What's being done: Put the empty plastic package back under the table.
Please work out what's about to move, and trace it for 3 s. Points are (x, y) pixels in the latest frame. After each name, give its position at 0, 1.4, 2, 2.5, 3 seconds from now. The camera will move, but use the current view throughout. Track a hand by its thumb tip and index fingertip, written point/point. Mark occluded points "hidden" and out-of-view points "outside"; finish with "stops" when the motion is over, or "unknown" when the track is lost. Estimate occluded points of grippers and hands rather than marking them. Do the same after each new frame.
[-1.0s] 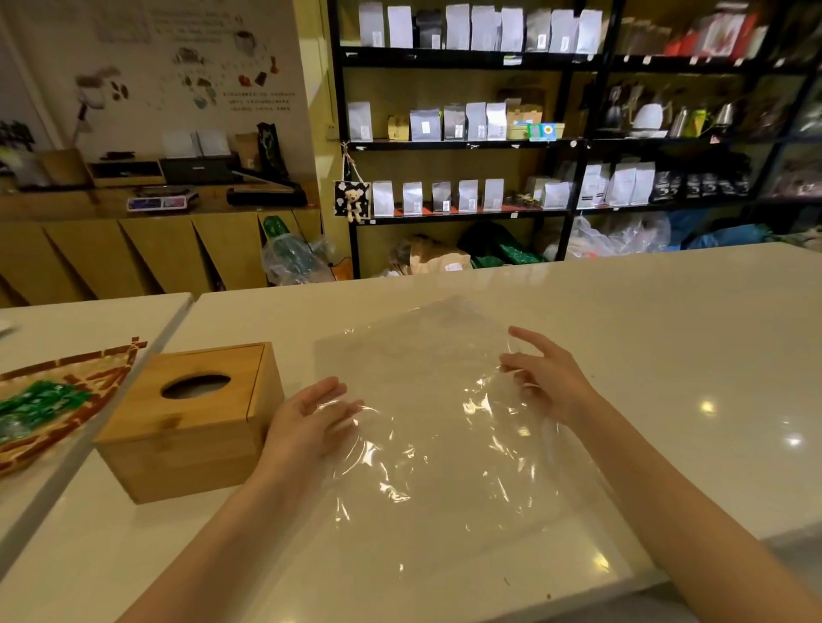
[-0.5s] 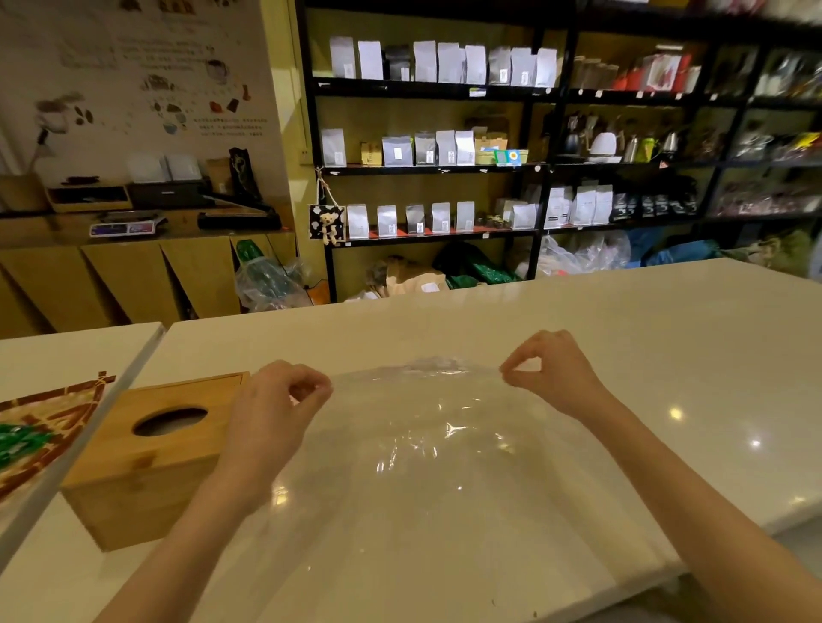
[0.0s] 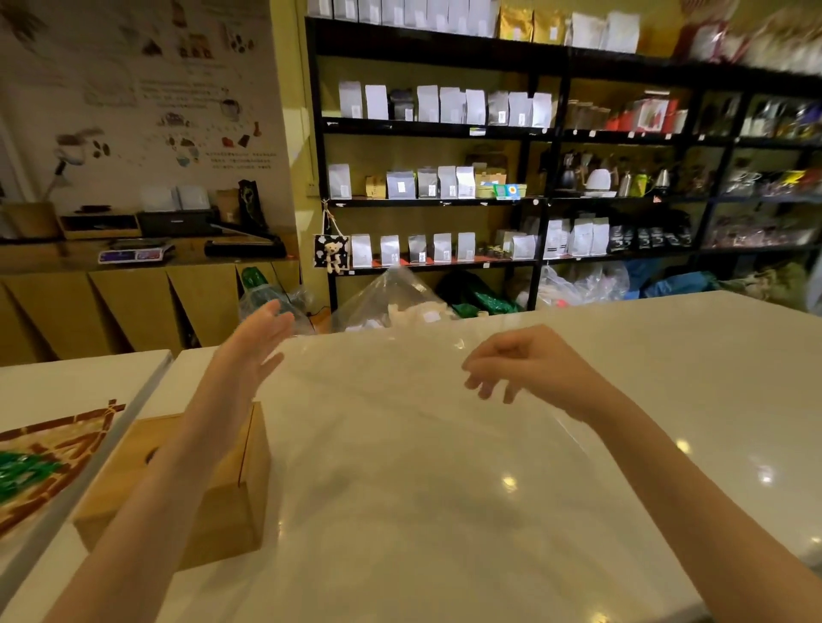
clear empty plastic package: (405, 417) (388, 530) outside outside outside
left hand: (296, 301)/(291, 294) (320, 437)/(335, 419) outside outside outside
right hand: (469, 363)/(460, 370) (471, 470)/(458, 425) (511, 613)/outside outside outside

